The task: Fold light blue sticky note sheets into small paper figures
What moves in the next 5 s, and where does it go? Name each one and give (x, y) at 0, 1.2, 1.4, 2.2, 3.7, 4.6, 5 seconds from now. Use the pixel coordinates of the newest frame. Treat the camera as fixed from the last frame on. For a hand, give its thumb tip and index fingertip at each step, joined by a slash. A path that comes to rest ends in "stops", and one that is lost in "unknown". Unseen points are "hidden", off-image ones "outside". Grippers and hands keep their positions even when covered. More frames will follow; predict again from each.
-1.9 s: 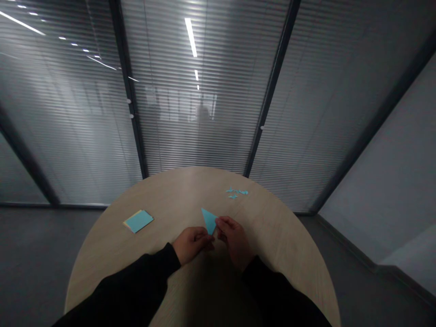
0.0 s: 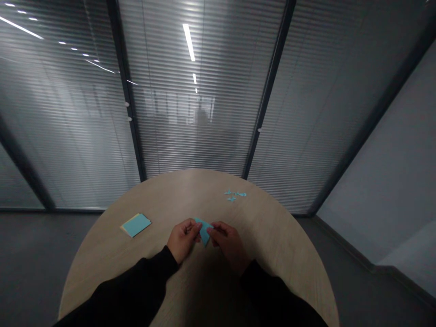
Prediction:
light blue sticky note sheet: (205, 232) (207, 228) (200, 223) (203, 223) (208, 232) (208, 229) (212, 234)
left hand: (203, 224)/(200, 233) (202, 222)/(199, 231) (196, 216)/(195, 227) (197, 217)/(197, 228) (200, 223)/(200, 229) (205, 225)/(206, 224) (208, 232)/(203, 223)
right hand: (208, 229)/(209, 233) (203, 233)/(205, 240) (202, 235)/(203, 242) (205, 235)/(208, 241) (213, 227)/(210, 236) (206, 234)/(214, 241) (218, 222)/(219, 220)

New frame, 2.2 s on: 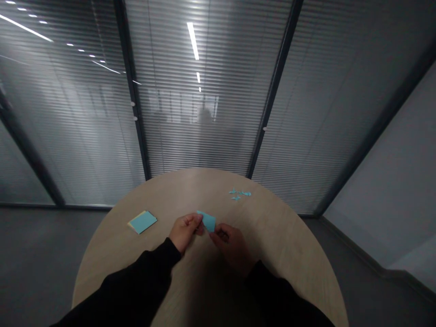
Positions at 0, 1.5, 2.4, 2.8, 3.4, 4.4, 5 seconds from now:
light blue sticky note sheet: (208, 222) (213, 231) (213, 228) (217, 233) (215, 220) (214, 227) (213, 227)
left hand: (202, 216)/(202, 226) (206, 221)/(205, 228) (210, 224)/(211, 223) (213, 231)/(208, 222) stops
right hand: (210, 234)/(213, 239) (218, 225)/(216, 235) (211, 233)/(219, 240) (223, 221)/(224, 219) (219, 229)/(215, 224) (217, 224)/(220, 229) (218, 224)/(220, 230)

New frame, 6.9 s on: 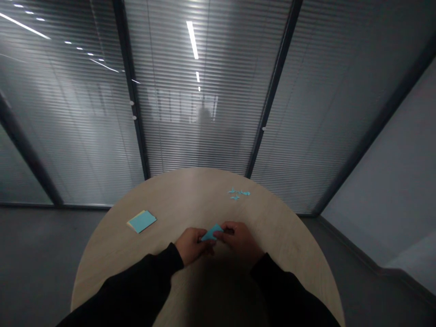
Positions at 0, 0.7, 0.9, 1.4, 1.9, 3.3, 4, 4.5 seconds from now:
light blue sticky note sheet: (212, 233) (211, 231) (211, 230) (213, 229) (213, 228) (212, 230) (211, 223) (212, 227)
left hand: (216, 242)/(212, 249) (216, 239)/(211, 247) (216, 237)/(209, 246) (217, 237)/(209, 247) (216, 237)/(209, 246) (209, 227)/(206, 231) (207, 223)/(207, 221) (214, 232)/(211, 220)
right hand: (214, 234)/(216, 238) (221, 223)/(225, 232) (229, 216)/(229, 223) (216, 229)/(220, 236) (219, 227)/(221, 220) (216, 232)/(217, 228) (217, 230)/(219, 232) (217, 229)/(222, 225)

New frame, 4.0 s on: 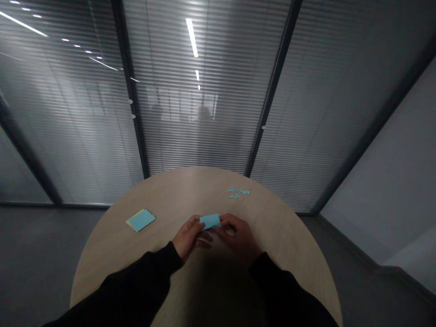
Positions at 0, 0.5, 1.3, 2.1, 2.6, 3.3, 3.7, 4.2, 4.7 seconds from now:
light blue sticky note sheet: (210, 222) (211, 226) (211, 228) (209, 236) (210, 238) (214, 232) (216, 229) (215, 231) (213, 233)
left hand: (207, 222)/(207, 220) (213, 231)/(210, 219) (212, 229)/(211, 222) (214, 241)/(214, 243) (215, 241)/(212, 249) (215, 238)/(212, 247) (215, 237)/(216, 248) (218, 240)/(217, 250) (219, 241)/(216, 251)
right hand: (216, 229)/(218, 231) (216, 228)/(221, 224) (216, 225)/(218, 228) (215, 233)/(215, 235) (214, 235)/(215, 236) (212, 236)/(217, 240) (213, 234)/(216, 240) (216, 227)/(218, 235) (213, 232)/(217, 239)

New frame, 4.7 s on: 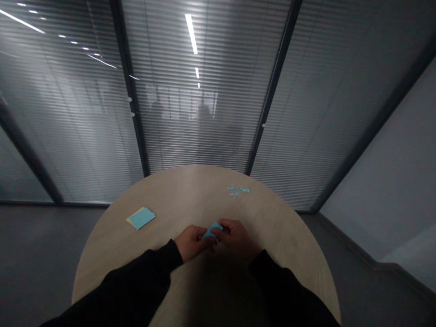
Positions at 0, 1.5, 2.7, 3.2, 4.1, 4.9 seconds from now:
light blue sticky note sheet: (213, 230) (211, 226) (212, 223) (213, 220) stops
left hand: (219, 238)/(216, 248) (215, 234)/(212, 241) (208, 223)/(207, 211) (207, 227)/(207, 225) (207, 222)/(202, 212) (203, 217)/(198, 213)
right hand: (213, 229)/(217, 236) (217, 233)/(216, 225) (219, 230)/(217, 228) (219, 227)/(217, 227) (214, 226)/(215, 216) (213, 223)/(212, 224)

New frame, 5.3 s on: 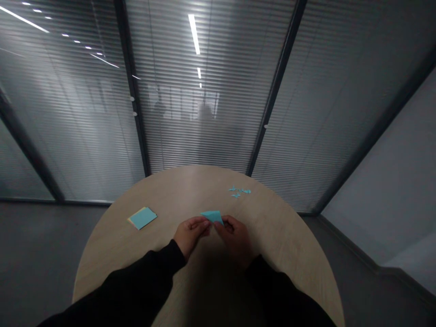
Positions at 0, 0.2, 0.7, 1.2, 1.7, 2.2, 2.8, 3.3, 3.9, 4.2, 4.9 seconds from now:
light blue sticky note sheet: (213, 217) (213, 220) (214, 218) (216, 221) (213, 222) (213, 227) (213, 228) (211, 227) (213, 230) (209, 222) (209, 220)
right hand: (215, 222)/(215, 225) (213, 224)/(212, 226) (215, 224)/(214, 227) (214, 226)/(213, 228) (213, 227)/(213, 219) (218, 227)/(219, 226) (217, 226)/(218, 228) (214, 227)/(220, 226) (216, 226)/(217, 227) (213, 229)/(214, 216) (214, 232)/(213, 222)

